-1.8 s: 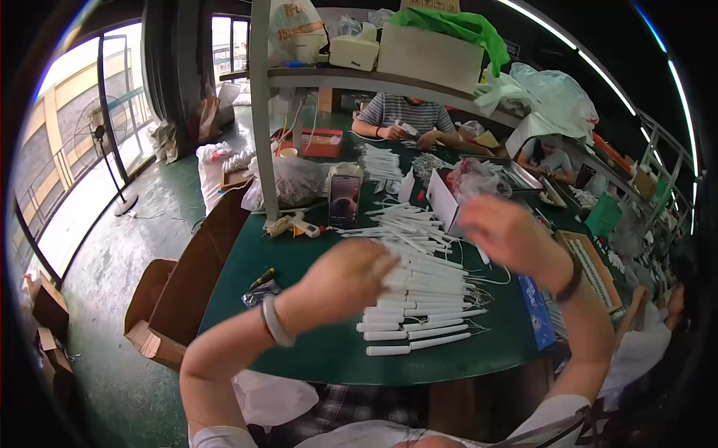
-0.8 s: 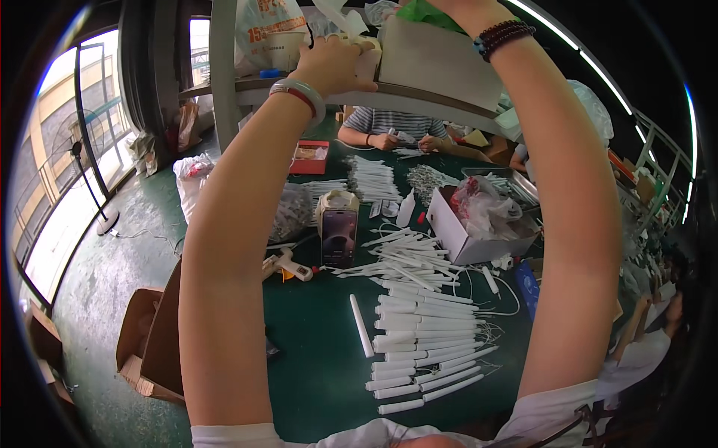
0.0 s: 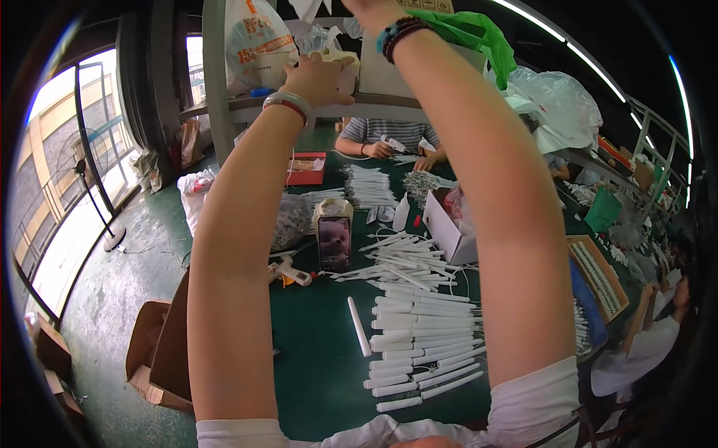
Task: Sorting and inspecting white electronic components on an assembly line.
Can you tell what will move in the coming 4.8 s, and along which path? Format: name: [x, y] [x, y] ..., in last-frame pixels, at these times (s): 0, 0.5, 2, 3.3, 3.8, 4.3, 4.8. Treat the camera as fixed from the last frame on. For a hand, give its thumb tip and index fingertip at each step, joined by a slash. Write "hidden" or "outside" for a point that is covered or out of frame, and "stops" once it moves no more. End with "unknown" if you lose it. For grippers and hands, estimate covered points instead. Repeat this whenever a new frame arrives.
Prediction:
white paper tissue: [309, 8] [400, 361] outside outside outside outside outside
left hand: [346, 102]/[349, 58] [375, 382]/[381, 346] unknown
right hand: outside [448, 371]/[445, 345] outside outside outside outside outside

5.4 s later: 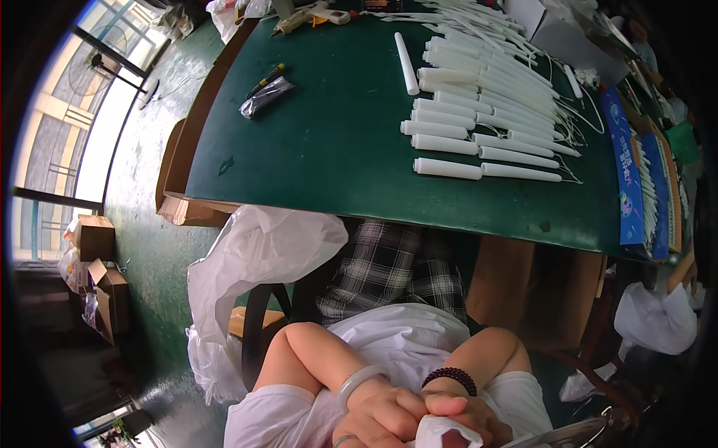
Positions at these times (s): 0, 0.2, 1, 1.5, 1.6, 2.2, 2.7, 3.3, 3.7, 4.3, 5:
white paper tissue: [444, 431] [447, 432] [439, 445] [443, 445] [441, 447] [450, 442] outside outside [442, 444] [433, 446] outside
right hand: [436, 414]/[459, 402] [432, 399]/[450, 394] [427, 410]/[453, 410] [428, 391]/[452, 407] [434, 398]/[459, 417] [431, 409]/[454, 412] [450, 412]/[470, 423] [451, 415]/[466, 434] [445, 417]/[459, 441] [474, 417]/[483, 443] [415, 423]/outside

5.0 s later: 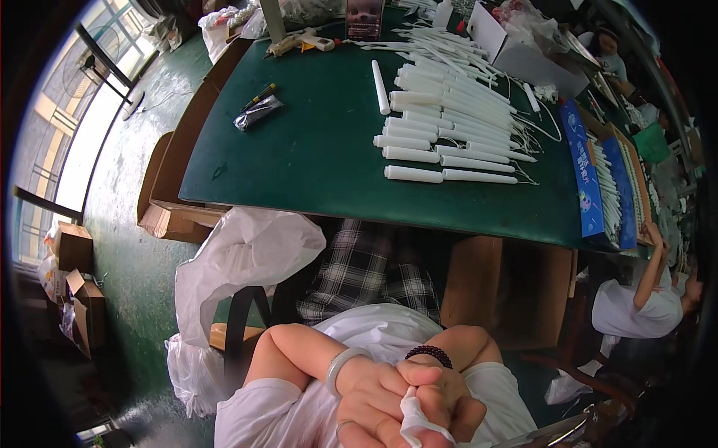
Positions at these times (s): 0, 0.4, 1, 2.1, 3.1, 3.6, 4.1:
white paper tissue: [418, 420] [417, 411] [381, 279] [445, 415] outside outside outside
left hand: outside [377, 437]/[395, 439] [356, 270]/[325, 239] [364, 418]/[366, 412] outside outside outside
right hand: [403, 374]/[411, 402] [442, 357]/[452, 382] [411, 330]/[434, 255] [467, 428]/[472, 403] [480, 444]/outside outside/[427, 444] outside

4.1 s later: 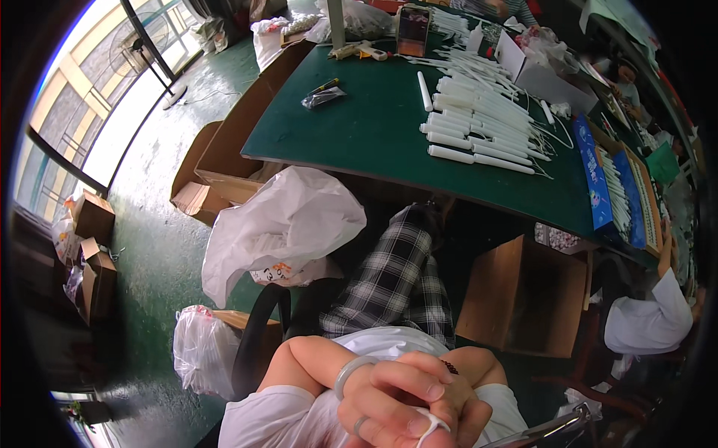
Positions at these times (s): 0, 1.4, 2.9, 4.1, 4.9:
white paper tissue: [432, 424] [377, 230] [423, 200] hidden hidden
left hand: [378, 430]/[391, 418] [356, 230]/[352, 224] [350, 229]/[338, 221] [314, 195]/[314, 195] [317, 231]/[320, 230]
right hand: [437, 418]/[417, 403] [383, 233]/[375, 222] [435, 194]/[408, 202] [368, 203]/[365, 198] [363, 240]/[359, 236]

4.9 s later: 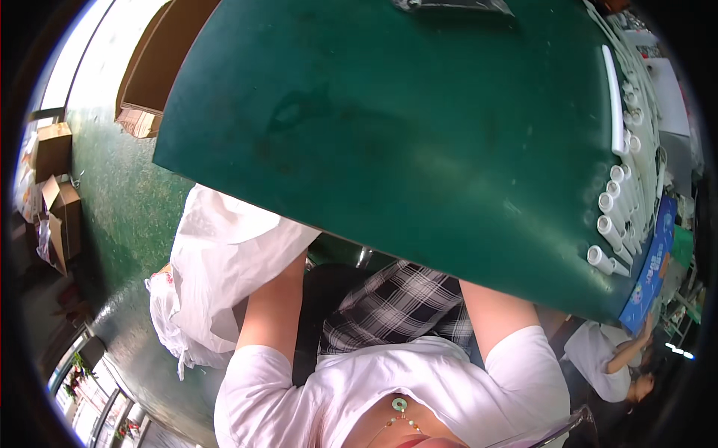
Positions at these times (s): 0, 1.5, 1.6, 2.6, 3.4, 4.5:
left hand: [325, 183]/[328, 179] [338, 201]/[343, 189] [342, 211]/[342, 198] [386, 153]/[380, 140] [415, 232]/[421, 219] [538, 253]/[567, 237]
right hand: [389, 204]/[384, 195] [372, 209]/[363, 205] [351, 217]/[349, 215] [480, 230]/[486, 216] unknown

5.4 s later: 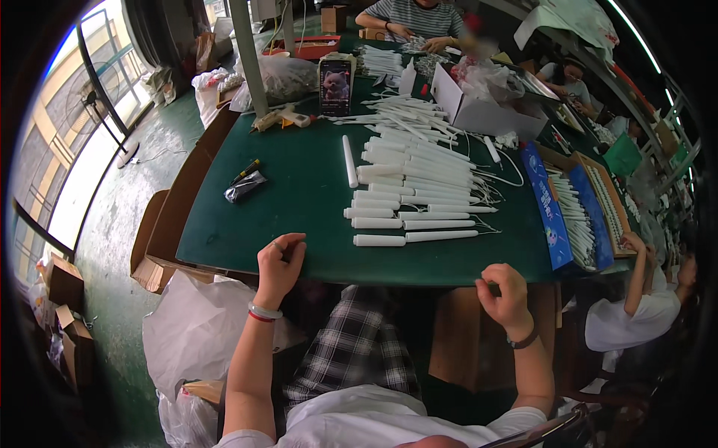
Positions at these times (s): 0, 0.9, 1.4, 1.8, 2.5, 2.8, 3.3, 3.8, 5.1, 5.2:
white plastic tube: [350, 161] [350, 161] [350, 161] [351, 161] [272, 201] [297, 156] [316, 155] [316, 155] [311, 179] [312, 179]
clear plastic bag with red print: [488, 82] [488, 82] [488, 82] [488, 82] [488, 82] [488, 82] [488, 82] [484, 80] [477, 64] [478, 59]
left hand: [301, 244]/[301, 236] [312, 259]/[310, 248] [391, 255]/[371, 199] [337, 172]/[352, 168] [274, 206]/[276, 193] [300, 163]/[297, 154] [375, 185]/[375, 173] [362, 198]/[369, 185] [312, 194]/[309, 173] [313, 193]/[310, 170]
right hand: [478, 281]/[486, 277] [499, 259]/[502, 262] [435, 251]/[436, 217] [441, 253]/[444, 226] [446, 240]/[450, 223] [452, 241]/[456, 226] [456, 233]/[461, 226] [495, 96]/[495, 82] [495, 76]/[497, 68] [497, 73]/[499, 64]

